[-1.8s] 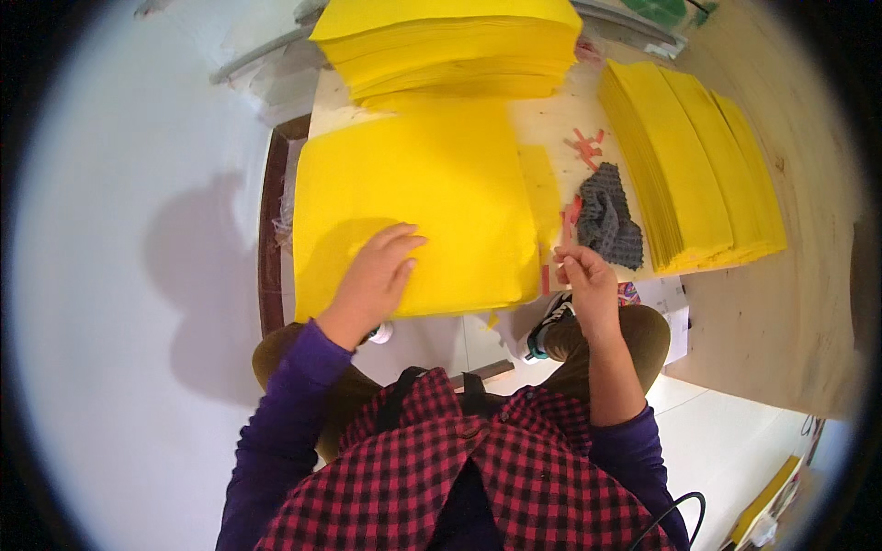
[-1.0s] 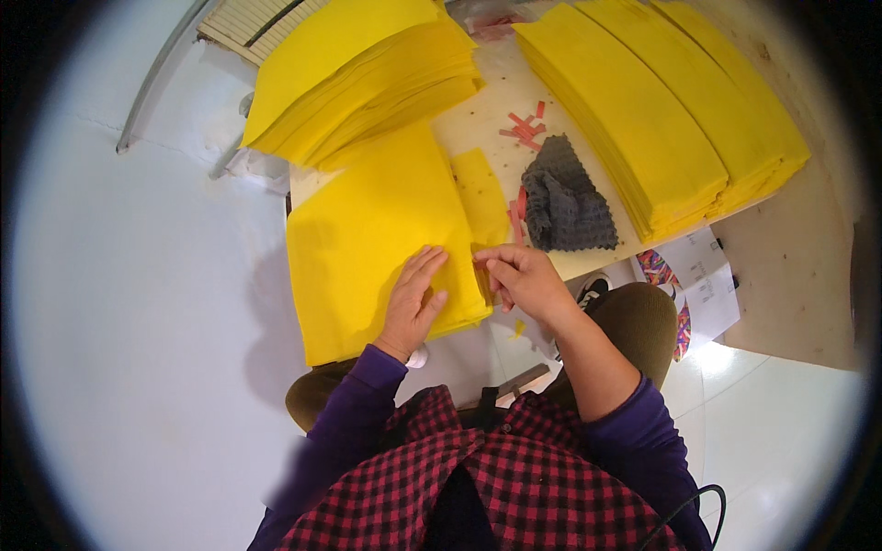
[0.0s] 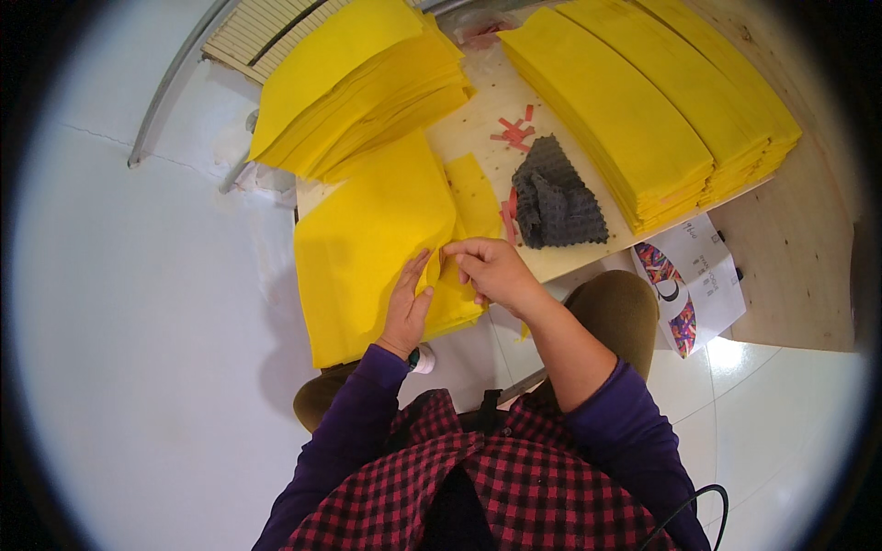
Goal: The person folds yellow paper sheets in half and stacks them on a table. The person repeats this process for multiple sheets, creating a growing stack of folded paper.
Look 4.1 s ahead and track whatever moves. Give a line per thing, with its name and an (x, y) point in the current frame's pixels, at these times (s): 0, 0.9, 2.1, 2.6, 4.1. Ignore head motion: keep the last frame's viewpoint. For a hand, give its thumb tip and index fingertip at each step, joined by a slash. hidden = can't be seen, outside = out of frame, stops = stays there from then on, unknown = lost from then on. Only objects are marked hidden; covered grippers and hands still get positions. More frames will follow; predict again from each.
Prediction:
dark gray cloth: (555, 197) (559, 187) (569, 164) stops
small red paper strip: (488, 287) (488, 287) (504, 209) stops
left hand: (431, 289)/(428, 253) (433, 284)/(431, 254) (438, 288)/(440, 255) (436, 284)/(439, 254) (450, 298)/(442, 248)
right hand: (457, 259)/(447, 257) (506, 223)/(511, 218) (518, 258)/(516, 239) (495, 248)/(492, 235) (473, 248)/(475, 205)

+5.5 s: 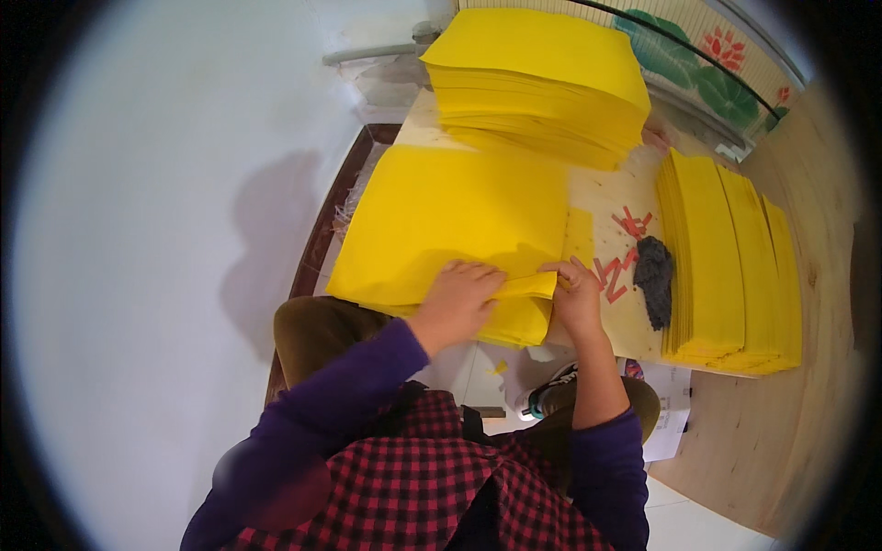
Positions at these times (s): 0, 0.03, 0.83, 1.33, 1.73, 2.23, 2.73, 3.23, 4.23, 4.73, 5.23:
bundle of yellow paper sheets: (462, 227) (460, 227) (446, 226) (445, 221) (447, 234) (452, 242) (455, 243) (454, 245) (462, 242) (456, 239) (449, 236)
left hand: (494, 303)/(504, 275) (478, 300)/(488, 273) (346, 242)/(351, 234) (343, 226)/(348, 226) (341, 233)/(347, 234) (351, 247)/(353, 248) (353, 250)/(349, 253) (355, 251)/(348, 253) (357, 247)/(348, 249) (353, 243)/(344, 234) (453, 282)/(438, 241)
right hand: (547, 282)/(541, 271) (547, 280)/(543, 270) (562, 259)/(561, 252) (572, 259)/(571, 256) (564, 277)/(566, 294) (558, 296)/(564, 310) (557, 300)/(565, 308) (560, 297)/(574, 287) unknown

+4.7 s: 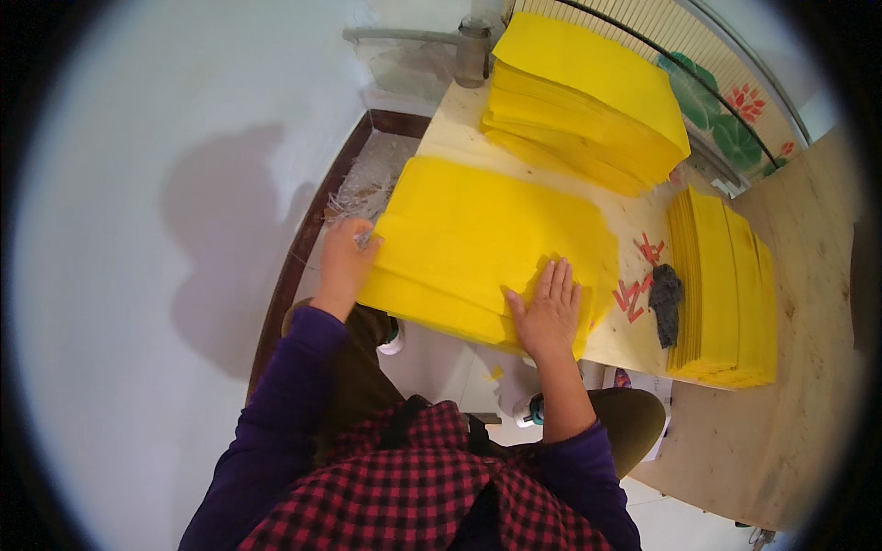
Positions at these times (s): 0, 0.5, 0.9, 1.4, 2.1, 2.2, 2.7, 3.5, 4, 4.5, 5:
left hand: (377, 241)/(367, 230) (487, 294)/(474, 249) (405, 255)/(383, 221) (487, 278)/(482, 238) (409, 280)/(402, 240) (412, 280)/(401, 250) (403, 249)/(414, 247) (400, 272)/(408, 265) (368, 232)/(380, 236) (405, 193)/(413, 185) (388, 198)/(394, 188)

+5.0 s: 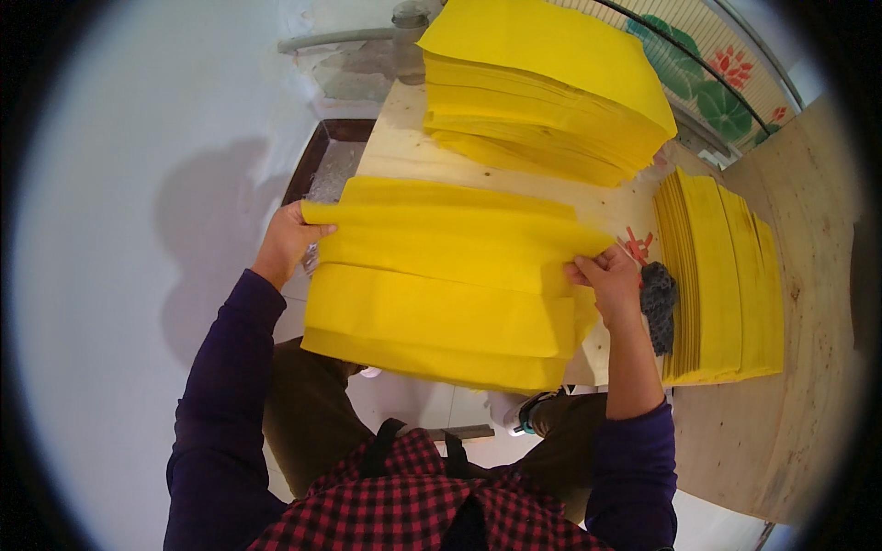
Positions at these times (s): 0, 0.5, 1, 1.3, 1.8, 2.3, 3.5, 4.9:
bundle of yellow paper sheets: (444, 270) (442, 286) (436, 289) (441, 284) (448, 290) (451, 292) (449, 293) (444, 282)
left hand: (330, 228)/(335, 215) (332, 259)/(327, 252) (314, 256)/(323, 243) (313, 242)/(319, 215) (393, 294)/(402, 245) (390, 294)/(398, 249) (392, 291)/(395, 257) (407, 287)/(406, 251)
right hand: (578, 257)/(578, 249) (568, 280)/(570, 275) (568, 280)/(570, 276) (568, 282)/(569, 279) (573, 281)/(565, 273) (586, 277)/(581, 260) (571, 267)/(578, 250) (587, 269)/(586, 248)

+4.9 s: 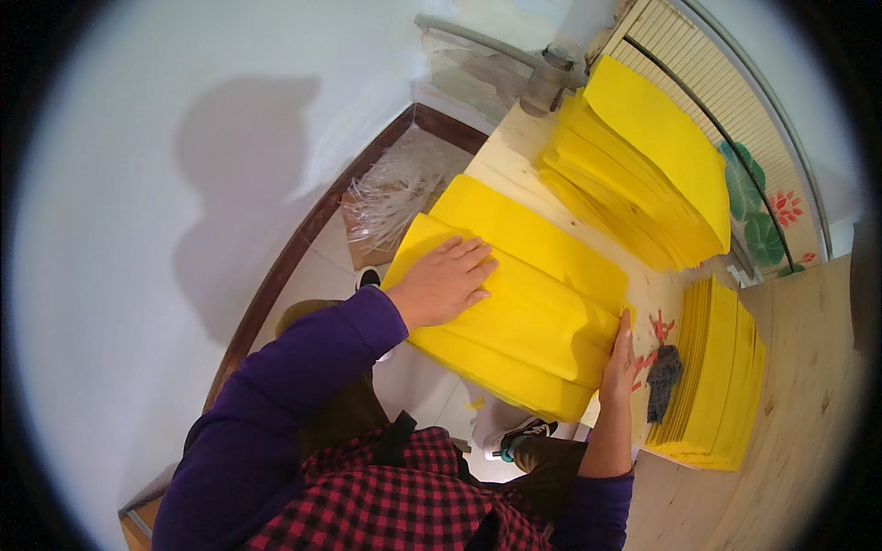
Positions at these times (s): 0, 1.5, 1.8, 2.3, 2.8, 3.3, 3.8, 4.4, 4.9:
bundle of yellow paper sheets: (507, 300) (500, 295) (497, 295) (505, 298) (497, 297) (501, 295) (496, 292) (537, 322) (569, 417)
left hand: (481, 293)/(492, 262) (540, 315)/(540, 279) (544, 305)/(538, 262) (433, 240)/(409, 206) (528, 289)/(518, 250) (413, 237)/(394, 211) (397, 227)/(388, 214) (446, 337)/(486, 351) (508, 340)/(533, 333)
right hand: (623, 332)/(623, 314) (551, 317)/(591, 301) (555, 318)/(590, 300) (557, 313)/(592, 299) (519, 299)/(551, 273) (569, 317)/(587, 294) (591, 308)/(601, 302) (627, 337)/(632, 329) (620, 471)/(630, 459)

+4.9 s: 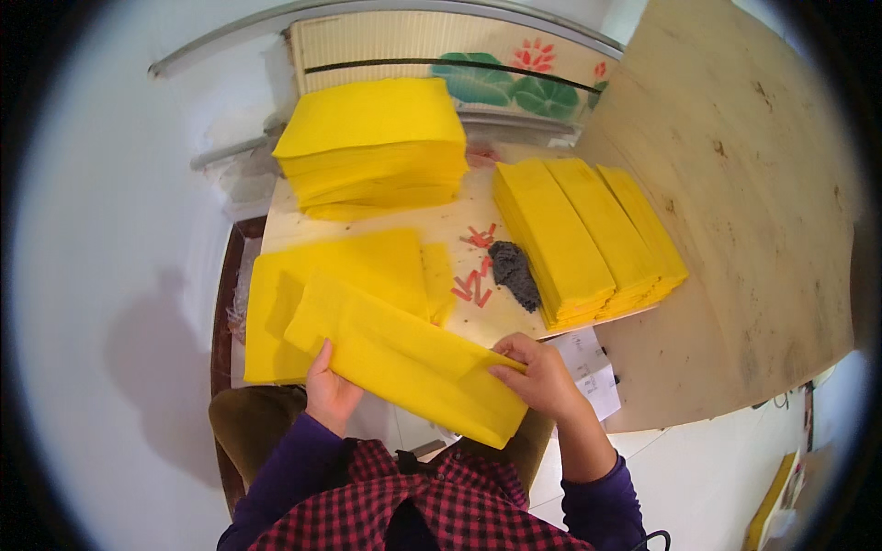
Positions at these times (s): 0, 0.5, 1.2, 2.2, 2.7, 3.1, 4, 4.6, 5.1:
bundle of yellow paper sheets: (407, 358) (551, 270) (622, 217) (598, 237) (595, 235) (607, 230) (598, 217) stops
bundle of yellow paper sheets: (345, 269) (345, 269) (345, 269) (345, 269) (345, 269) (345, 269) (345, 269) (319, 315) (321, 304)
left hand: (326, 336)/(347, 321) (496, 218)/(510, 213) (585, 148)/(590, 150) (564, 176)/(562, 172) (560, 178)/(554, 166) (555, 169)/(532, 141) (281, 314)/(278, 297) (257, 356)/(257, 347) (273, 302)/(277, 293)
right hand: (492, 368)/(498, 353) (624, 332)/(630, 324) (660, 243)/(662, 242) (641, 257)/(642, 247) (639, 260)/(642, 250) (641, 264)/(646, 254) (526, 318)/(526, 312) (436, 334)/(435, 329) (413, 277)/(413, 265)

